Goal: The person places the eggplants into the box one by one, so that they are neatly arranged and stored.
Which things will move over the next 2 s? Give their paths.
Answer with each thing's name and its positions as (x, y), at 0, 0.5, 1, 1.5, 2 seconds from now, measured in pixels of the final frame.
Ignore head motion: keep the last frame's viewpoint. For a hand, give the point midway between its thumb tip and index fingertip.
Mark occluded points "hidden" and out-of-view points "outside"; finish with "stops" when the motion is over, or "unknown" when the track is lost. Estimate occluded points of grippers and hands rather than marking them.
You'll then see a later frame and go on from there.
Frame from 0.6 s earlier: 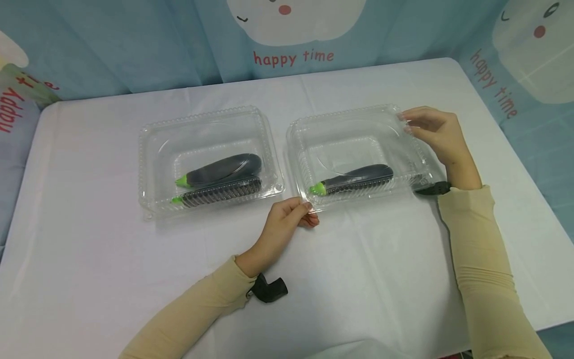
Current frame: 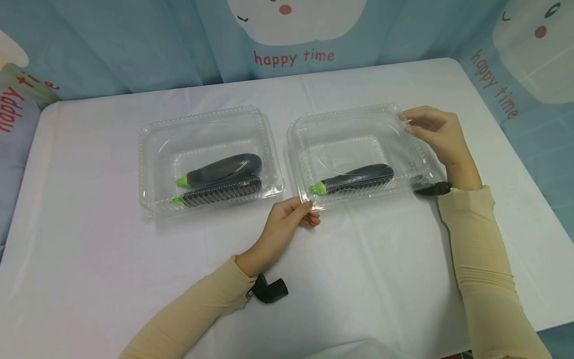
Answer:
clear plastic box with one eggplant: (361, 157) (359, 152) (358, 151) (351, 145) hidden

